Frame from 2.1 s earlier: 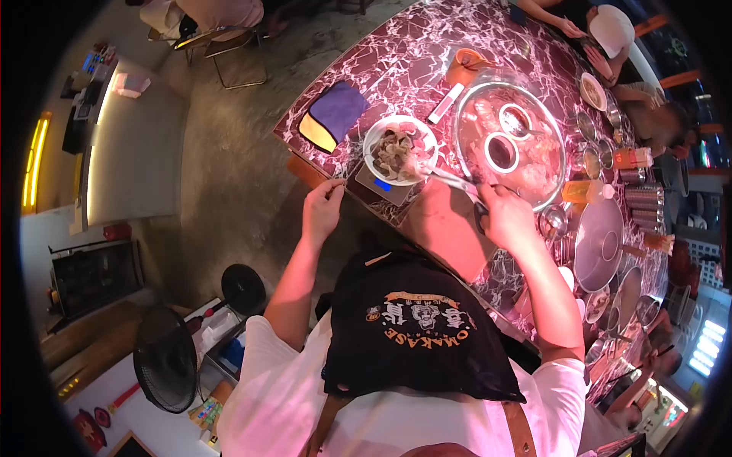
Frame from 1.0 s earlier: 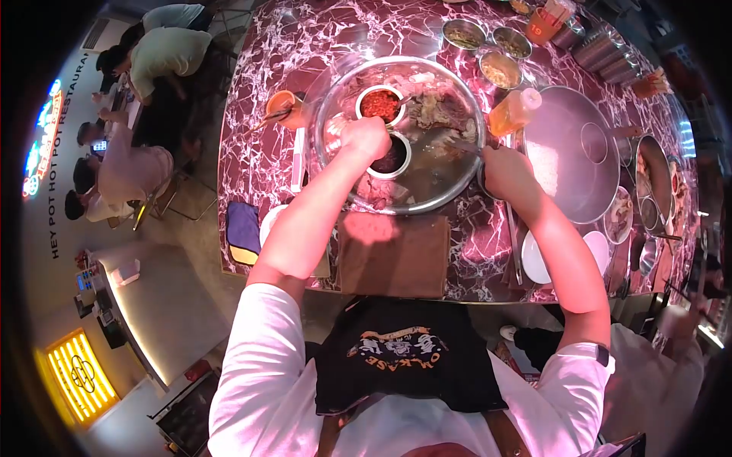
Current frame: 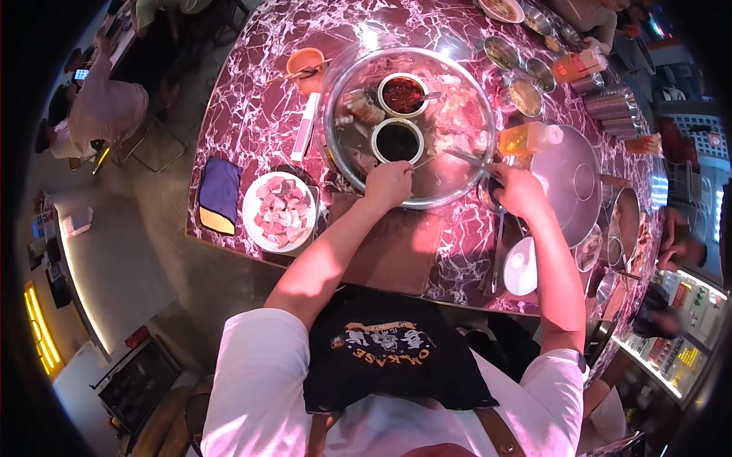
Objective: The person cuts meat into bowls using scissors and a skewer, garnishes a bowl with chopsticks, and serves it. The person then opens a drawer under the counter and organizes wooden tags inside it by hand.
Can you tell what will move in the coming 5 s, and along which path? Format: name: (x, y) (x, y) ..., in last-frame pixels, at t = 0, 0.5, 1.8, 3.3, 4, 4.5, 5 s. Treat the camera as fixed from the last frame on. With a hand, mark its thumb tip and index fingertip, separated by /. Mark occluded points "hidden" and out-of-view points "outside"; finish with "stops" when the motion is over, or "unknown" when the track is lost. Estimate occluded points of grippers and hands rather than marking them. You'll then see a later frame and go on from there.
black-handled kitchen scissors: (480, 165) (489, 167) hidden (466, 144) (457, 154) (467, 161) (459, 159)
thin two-pronged metal skewer: (423, 162) (397, 195) hidden hidden hidden (424, 128) (423, 132)
left hand: (410, 172)/(410, 174) (384, 198)/(382, 199) (425, 161)/(425, 162) (387, 118)/(390, 122) (401, 124)/(397, 124) (409, 137)/(410, 138) (409, 141)/(409, 138)
right hand: (501, 193)/(497, 170) (510, 195)/(510, 176) (463, 135)/(459, 130) (486, 164)/(476, 144) (470, 176)/(471, 155) (479, 191)/(481, 166) (465, 186)/(473, 161)

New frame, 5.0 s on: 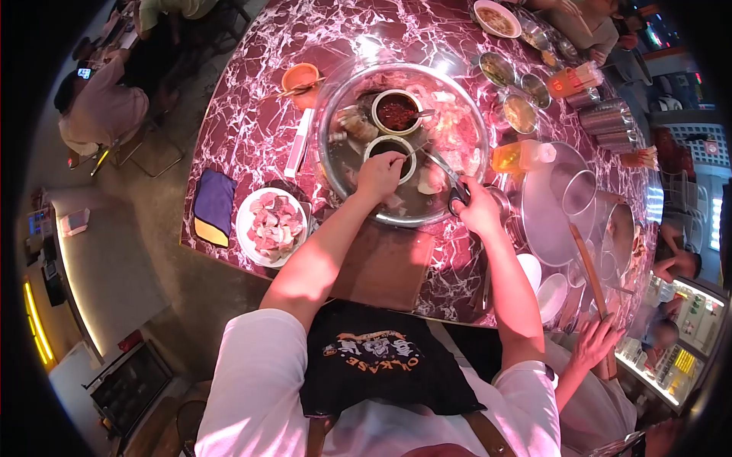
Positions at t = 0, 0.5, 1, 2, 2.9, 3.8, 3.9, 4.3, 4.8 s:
black-handled kitchen scissors: (451, 178) (451, 182) (462, 204) (285, 256) (282, 262) (443, 214) (465, 210) (481, 182) (467, 169)
thin two-pronged metal skewer: (415, 151) (415, 151) (382, 170) (249, 267) (237, 259) (219, 270) (253, 247) (338, 201) (424, 161)
left hand: (401, 160)/(401, 157) (399, 162)/(401, 161) (364, 185)/(373, 182) (247, 277)/(255, 274) (235, 278)/(237, 269) (218, 291)/(220, 281) (245, 277)/(247, 265) (390, 164)/(391, 163) (415, 170)/(415, 173)
right hand: (456, 205)/(465, 180) (458, 207)/(464, 185) (477, 251)/(489, 214) (321, 286)/(304, 250) (325, 288)/(303, 257) (455, 240)/(454, 212) (477, 235)/(478, 210) (495, 212)/(502, 191) (449, 152)/(447, 148)

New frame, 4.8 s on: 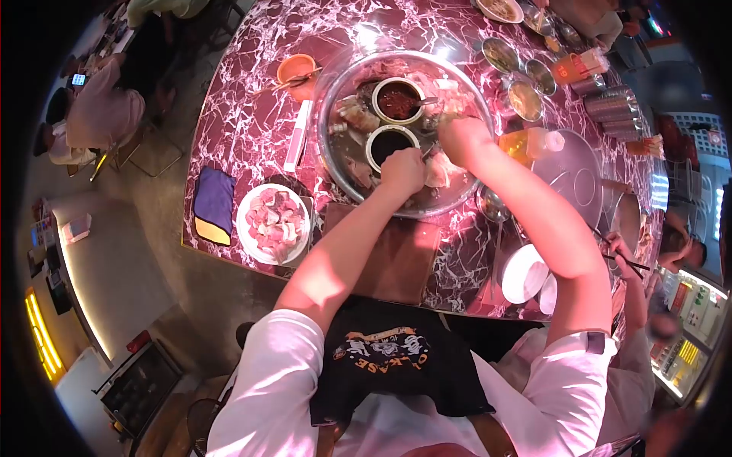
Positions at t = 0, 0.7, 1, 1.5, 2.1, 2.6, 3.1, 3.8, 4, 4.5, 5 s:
black-handled kitchen scissors: (473, 159) (456, 144) (458, 146) (445, 145) (456, 154) (484, 173) (478, 175) (481, 193) (472, 189) (461, 180) (471, 190)
thin two-pronged metal skewer: (428, 151) (422, 159) (419, 160) (418, 167) (417, 161) (402, 184) (415, 196) (420, 171) hidden hidden hidden
left hand: (419, 161)/(419, 163) (415, 174)/(415, 175) (413, 175)/(413, 174) (411, 178)/(413, 178) (408, 180)/(408, 179) (391, 200)/(392, 196) (402, 206)/(401, 204) (408, 173)/(408, 170) (406, 170)/(406, 167) (407, 167)/(406, 166) (408, 159)/(408, 160)
right hand: (454, 142)/(452, 137) (468, 156)/(461, 142) (473, 164)/(467, 147) (456, 153)/(450, 136) (470, 176)/(466, 154) (505, 194)/(503, 177) (496, 193)/(493, 180) (505, 208)/(502, 199) (487, 200)/(485, 194) (478, 199)/(470, 186) (487, 209)/(482, 189)

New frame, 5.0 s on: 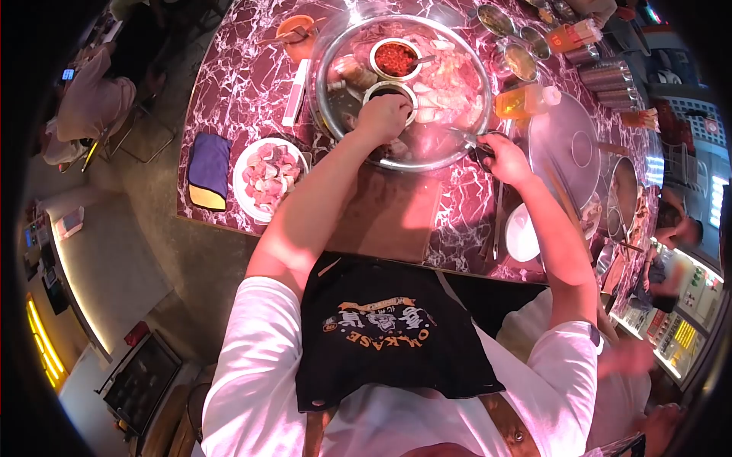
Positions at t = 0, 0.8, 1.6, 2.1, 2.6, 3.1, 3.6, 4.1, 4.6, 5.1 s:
black-handled kitchen scissors: (471, 142) (484, 144) (443, 338) (456, 390) (489, 399) (578, 352) (636, 276) (640, 269) (647, 261) (648, 272)
thin two-pronged metal skewer: hidden (423, 122) (435, 293) (492, 368) (550, 351) (608, 300) (637, 261) (633, 245) (631, 265) (625, 260)
large slab of meat: hidden hidden hidden hidden hidden (630, 239) (630, 239) (630, 239) (641, 245) (647, 256)
left hand: (409, 107)/(408, 110) (413, 125)/(411, 125) (414, 292)/(413, 288) (484, 368)/(482, 364) (541, 353)/(540, 352) (599, 306)/(596, 304) (634, 265)/(632, 262) (631, 248)/(630, 246) (628, 270)/(626, 266) (623, 264)/(620, 263)
right hand: (489, 160)/(482, 140) (506, 168)/(501, 148) (431, 359)/(443, 351) (454, 391)/(457, 389) (486, 400)/(488, 399) (570, 360)/(576, 357) (635, 283)/(636, 279) (638, 280)/(640, 275) (648, 268)/(648, 265) (650, 278)/(650, 275)

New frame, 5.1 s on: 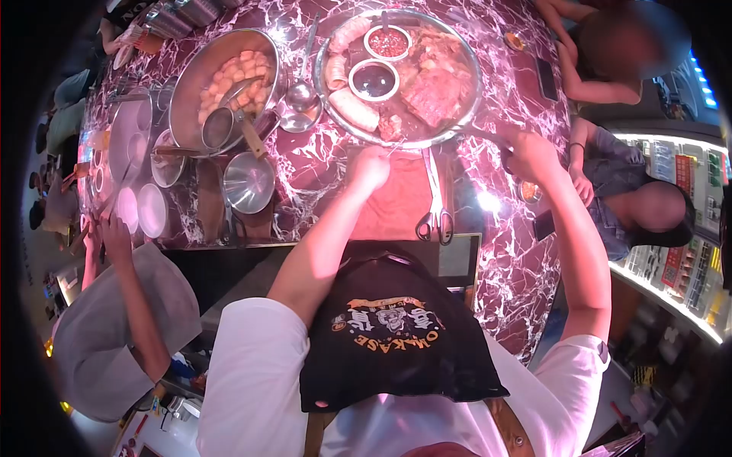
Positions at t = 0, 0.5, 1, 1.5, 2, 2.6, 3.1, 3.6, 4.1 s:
black-handled kitchen scissors: (489, 137) (457, 128) (457, 122) (477, 129) (479, 133) (449, 134) (462, 141) (454, 139) (457, 137)
thin two-pronged metal skewer: (398, 146) (405, 137) (409, 139) (413, 141) (406, 161) (422, 146) (416, 157) stops
left hand: (384, 156)/(385, 158) (392, 149)/(392, 150) (398, 145)/(395, 146) (402, 154)/(407, 154) (399, 172)/(401, 171) (414, 159)/(418, 156) (403, 164)/(408, 163) (406, 160)/(410, 160) (398, 161)/(403, 160)
right hand: (512, 150)/(511, 145) (482, 139)/(478, 132) (484, 124)/(481, 121) (503, 138)/(488, 127) (505, 148)/(489, 132) (469, 149)/(463, 138) (483, 165)/(481, 146) (470, 164)/(471, 143) (479, 155)/(469, 140)

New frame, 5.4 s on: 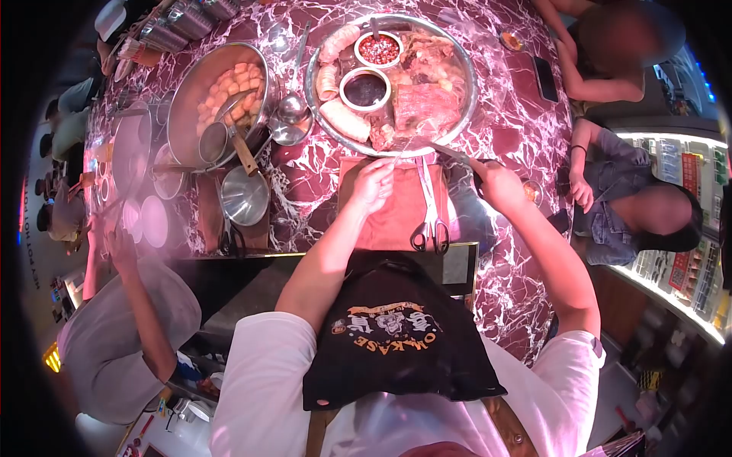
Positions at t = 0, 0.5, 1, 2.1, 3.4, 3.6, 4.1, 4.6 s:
black-handled kitchen scissors: (463, 159) (442, 148) (305, 285) (139, 335) (80, 252) stops
thin two-pronged metal skewer: (405, 163) (336, 180) (244, 323) (90, 323) (83, 257) stops
left hand: (390, 165)/(395, 163) (321, 201)/(328, 195) (242, 332)/(247, 328) (97, 330)/(97, 327) (82, 260)/(85, 260) stops
right hand: (487, 180)/(474, 159) (460, 183)/(459, 156) (331, 312)/(311, 286) (146, 345)/(140, 333) (82, 258)/(80, 249) (84, 258)/(82, 249) (84, 257)/(83, 249) (85, 265)/(83, 254)

